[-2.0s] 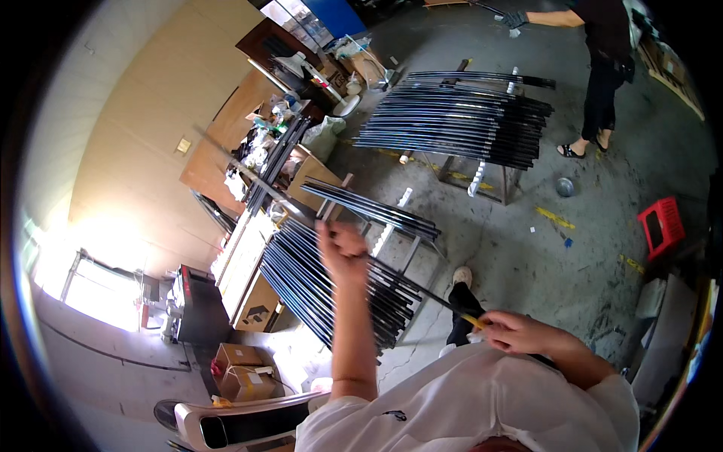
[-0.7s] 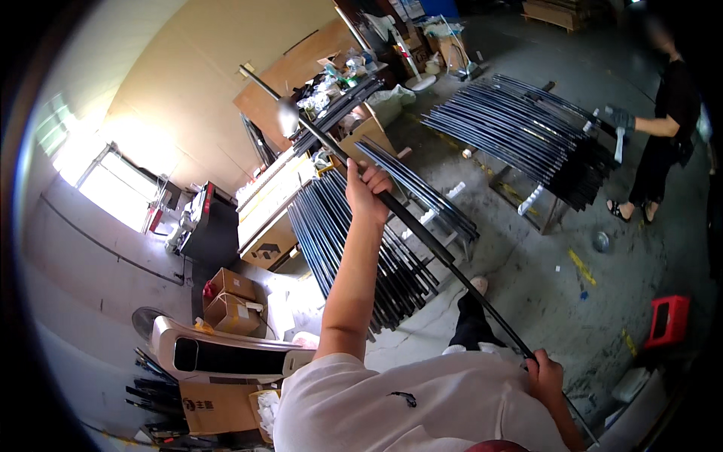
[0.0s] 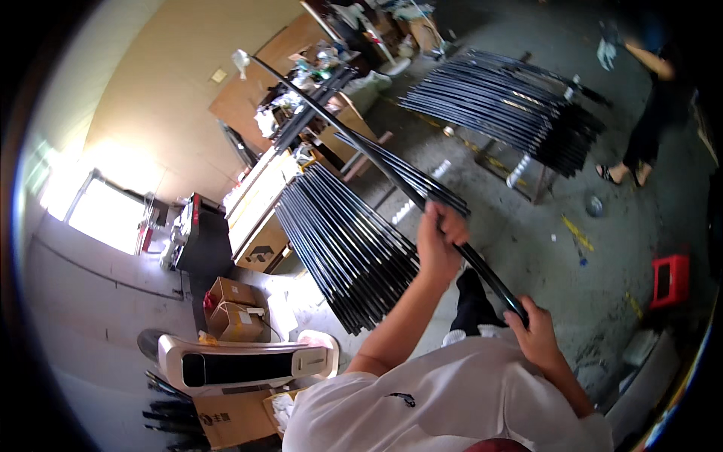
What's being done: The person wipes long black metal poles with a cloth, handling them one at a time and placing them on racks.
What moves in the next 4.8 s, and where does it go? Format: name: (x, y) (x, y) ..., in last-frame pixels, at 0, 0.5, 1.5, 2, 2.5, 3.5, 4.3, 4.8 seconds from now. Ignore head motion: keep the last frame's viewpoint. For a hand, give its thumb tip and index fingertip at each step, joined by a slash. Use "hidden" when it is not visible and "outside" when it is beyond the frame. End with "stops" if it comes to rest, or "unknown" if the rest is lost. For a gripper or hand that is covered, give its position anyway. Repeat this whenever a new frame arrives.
long black pole: (378, 162) (394, 147) (409, 162) (435, 167) (357, 120) (346, 115) (344, 211) (356, 227)
thin blue-tipped cleaning rod: (524, 321) (553, 337) (255, 39) (354, 106) (541, 301) (569, 329) (537, 282) (549, 268)
white wiping cloth: (241, 62) (242, 32) (202, 20) (96, 85) (159, 81) (402, 138) (356, 262) (378, 272)
left hand: (430, 205)/(442, 215) (394, 176)/(420, 168) (214, 12)/(200, 21) (108, 36)/(104, 36) (506, 265)/(500, 233) (378, 123)/(392, 120) (373, 245)/(363, 245) (399, 266)/(386, 266)
right hand: (506, 314)/(515, 307) (539, 331)/(549, 335) (561, 353)/(566, 361) (558, 348)/(564, 357) (518, 290)/(527, 290) (513, 280)/(512, 279) (542, 286)/(541, 289) (547, 273)/(546, 282)

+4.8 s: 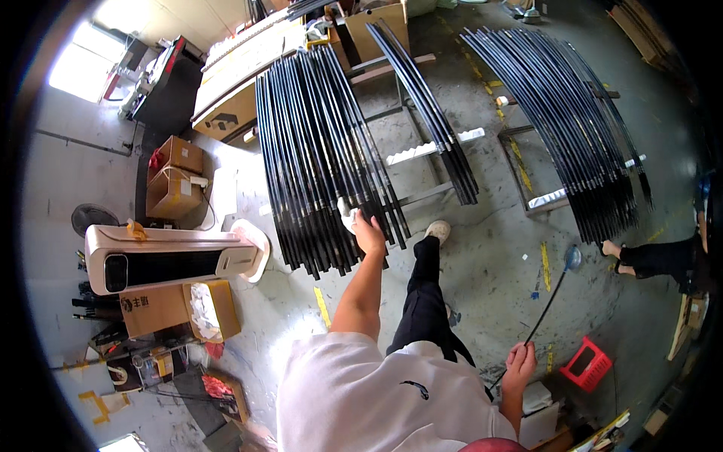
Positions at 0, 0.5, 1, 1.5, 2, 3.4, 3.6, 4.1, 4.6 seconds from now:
long black pole: (343, 153) (340, 153) (399, 196) hidden hidden hidden hidden hidden hidden
thin blue-tipped cleaning rod: (526, 342) (525, 332) (547, 335) (524, 353) (528, 357) (531, 378) (534, 373) (525, 378) (520, 380)
white wiping cloth: (346, 214) (337, 210) (520, 272) (507, 386) (504, 381) (628, 325) (621, 371) (551, 279) (537, 374)
left hand: (373, 217)/(357, 210) (356, 206)/(355, 207) (507, 298)/(526, 281) (504, 380)/(517, 377) (497, 377)/(531, 361) (672, 307)/(670, 281) (632, 369)/(642, 349) (558, 436)/(575, 400) (590, 349)/(596, 341)
right hand: (521, 346)/(514, 351) (522, 333)/(510, 344) (541, 343)/(538, 338) (516, 358)/(519, 344) (517, 363)/(520, 350) (529, 390)/(520, 383) (532, 385)/(523, 380) (523, 389)/(518, 383) (519, 389)/(538, 368)

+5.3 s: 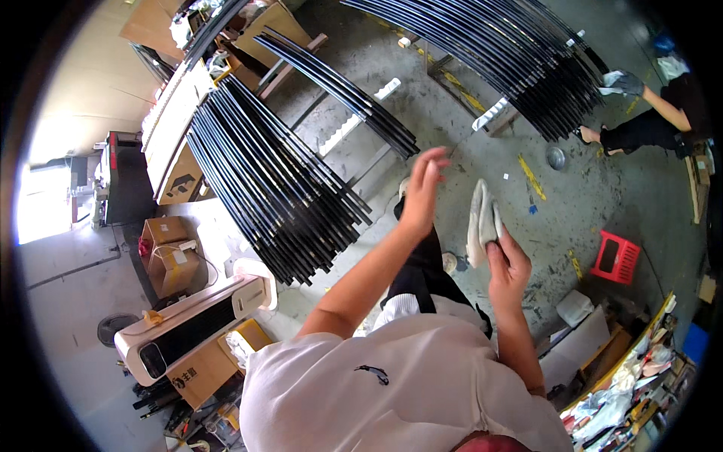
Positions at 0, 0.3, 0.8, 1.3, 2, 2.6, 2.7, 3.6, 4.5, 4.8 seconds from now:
long black pole: (345, 99) (345, 99) (327, 108) (310, 87) (393, 52) (198, 9) outside (191, 70) (224, 51) (318, 118)
thin blue-tipped cleaning rod: hidden hidden hidden hidden hidden (454, 298) (456, 297) (430, 316) (445, 313) (457, 349)
white wiping cloth: (482, 220) (486, 218) (492, 206) (447, 240) (469, 316) hidden hidden hidden hidden hidden
left hand: (429, 167)/(440, 153) (397, 147)/(390, 154) (380, 159)/(380, 164) (391, 156)/(405, 145) (488, 283)/(495, 279) (318, 180)/(379, 190) (363, 207)/(415, 214) (209, 123)/(232, 139) (241, 105)/(266, 121) (366, 226)/(402, 253)
right hand: (491, 245)/(493, 222) (491, 233)/(490, 225) (496, 221)/(493, 212) (464, 266)/(465, 253) (480, 308)/(491, 282) (473, 324)/(459, 326) (471, 322)/(457, 324) (479, 376)/(475, 384) (482, 373)/(480, 379) (470, 367)/(463, 379)

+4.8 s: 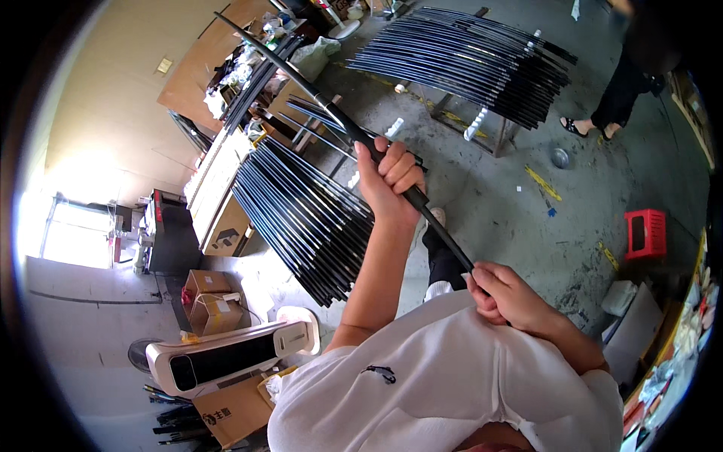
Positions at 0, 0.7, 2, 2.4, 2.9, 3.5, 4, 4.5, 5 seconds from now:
long black pole: (333, 111) (289, 102) (367, 85) (356, 102) (333, 116) (390, 100) (391, 113) (356, 75) (339, 95)
thin blue-tipped cleaning rod: (458, 254) (447, 243) (543, 300) (179, 6) (179, 17) (322, 94) (542, 299) (480, 222) (530, 287)
white wiping cloth: hidden hidden outside (154, 21) outside (302, 98) (465, 222) (457, 204) (415, 182)
left hand: (358, 142)/(379, 149) (322, 136)/(347, 147) (268, 103)/(300, 82) (152, 35)/(190, 12) unknown
right hand: (477, 274)/(475, 292) (492, 294)/(479, 269) (523, 284)/(533, 290) (547, 313)/(550, 319) (546, 314)/(549, 318) (518, 274)/(527, 281) (507, 265)/(514, 256) (484, 248)/(488, 230) (461, 225)/(463, 212)

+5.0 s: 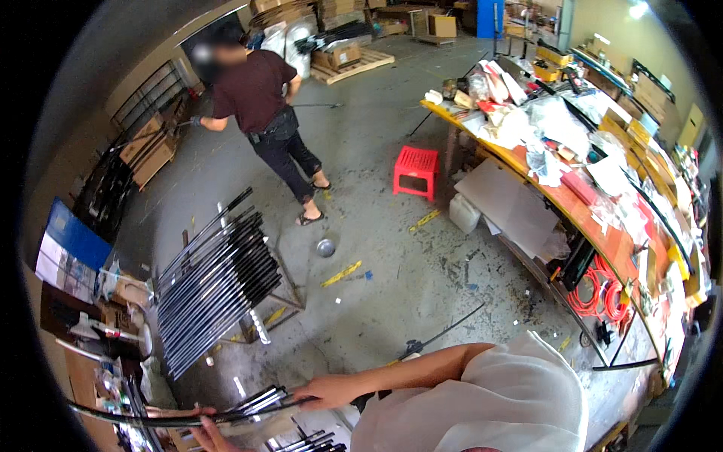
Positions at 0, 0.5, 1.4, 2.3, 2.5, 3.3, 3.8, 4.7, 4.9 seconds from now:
long black pole: (181, 421) outside outside outside outside hidden hidden hidden hidden
thin blue-tipped cleaning rod: (390, 364) (383, 370) (343, 340) (334, 342) (324, 353) (269, 363) (280, 362) (264, 342) (266, 346)
white wiping cloth: (254, 432) (305, 446) outside hidden hidden (285, 398) (277, 401) (284, 408) (230, 425)
left hand: (201, 417)/(195, 405) outside/(143, 450) outside outside outside (269, 404)/(260, 401) (279, 395)/(258, 385) (283, 415)/(272, 394) (199, 413)/(202, 400)
right hand: (307, 411)/(299, 402) (327, 413)/(320, 407) (349, 347)/(356, 350) (342, 354)/(350, 357) (331, 358)/(335, 361) (278, 377)/(278, 372) (284, 380)/(275, 372) (273, 350)/(266, 346) (281, 350)/(264, 348)

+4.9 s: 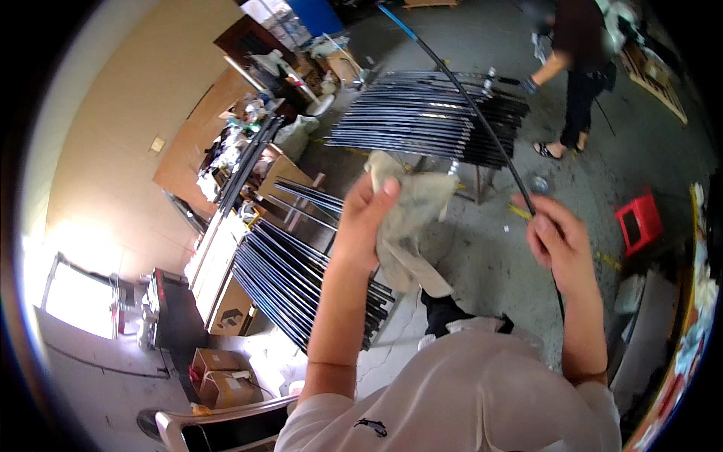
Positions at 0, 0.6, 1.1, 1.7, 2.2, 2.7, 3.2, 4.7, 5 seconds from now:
long black pole: (311, 217) (311, 217) (311, 217) (311, 217) (311, 217) (311, 217) (335, 231) (301, 202) (278, 178)
thin blue-tipped cleaning rod: (526, 201) (485, 230) (503, 214) (488, 236) (463, 231) hidden hidden hidden hidden
white wiping cloth: (407, 220) (341, 64) (402, 85) (419, 142) (433, 200) (423, 221) (431, 211) hidden (419, 253)
left hand: (396, 183)/(404, 177) (332, 19)/(339, 17) (430, 142)/(440, 111) (390, 71)/(404, 66) (436, 188)/(447, 177) (395, 247)/(395, 249) (394, 262)/(387, 271) (385, 248)/(380, 236) (317, 191)/(319, 178)
right hand: (537, 217)/(520, 200) (496, 240)/(479, 233) (513, 224)/(500, 217) (498, 251)/(492, 230) (445, 225)/(441, 180) (434, 220)/(419, 204) (439, 213)/(426, 200) (422, 258)/(402, 230) (441, 261)/(420, 237)

